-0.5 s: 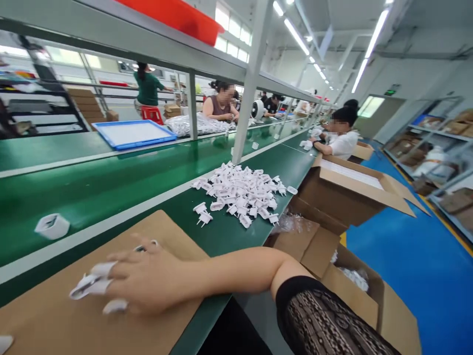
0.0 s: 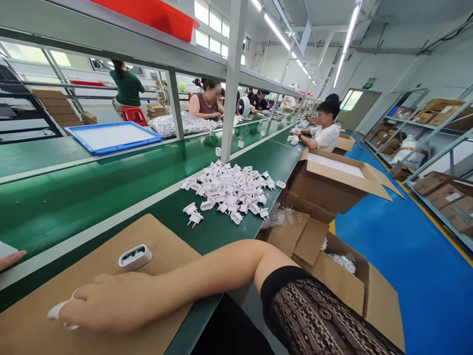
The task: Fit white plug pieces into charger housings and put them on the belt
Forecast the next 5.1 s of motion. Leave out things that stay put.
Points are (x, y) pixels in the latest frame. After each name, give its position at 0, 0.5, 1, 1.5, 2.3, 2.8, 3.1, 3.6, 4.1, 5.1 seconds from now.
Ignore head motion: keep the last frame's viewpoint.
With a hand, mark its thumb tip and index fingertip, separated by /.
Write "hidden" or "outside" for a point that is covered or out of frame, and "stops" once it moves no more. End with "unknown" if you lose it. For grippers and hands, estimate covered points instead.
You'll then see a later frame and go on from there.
white charger housing: (135, 258) (116, 285) (87, 323) (95, 327) (52, 353) (58, 349) (60, 348) (43, 347) outside (61, 337)
white two-pin plug piece: (58, 312) (110, 292) (81, 299) (70, 320) (75, 319) (72, 324) (64, 335) (72, 339) outside hidden
right hand: (74, 314)/(70, 330) (98, 321)/(89, 297) (90, 302)/(92, 276) (104, 300)/(86, 295) (97, 307)/(93, 291) (96, 310)/(91, 294) (87, 319)/(88, 300) (98, 320)/(94, 305) (89, 347)/(40, 324) (87, 339)/(43, 329)

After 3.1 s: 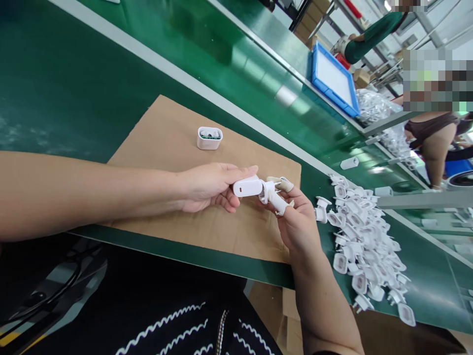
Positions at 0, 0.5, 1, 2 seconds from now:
white charger housing: (248, 186) (248, 176) (254, 179) (264, 189)
white two-pin plug piece: (267, 191) (263, 195) (253, 202) hidden
left hand: (260, 167)/(253, 188) (253, 156)/(253, 179) (259, 162)/(275, 188) (260, 177)/(285, 192)
right hand: (269, 194)/(270, 180) (263, 198)/(267, 186) (253, 205)/(273, 173) (262, 205)/(273, 177)

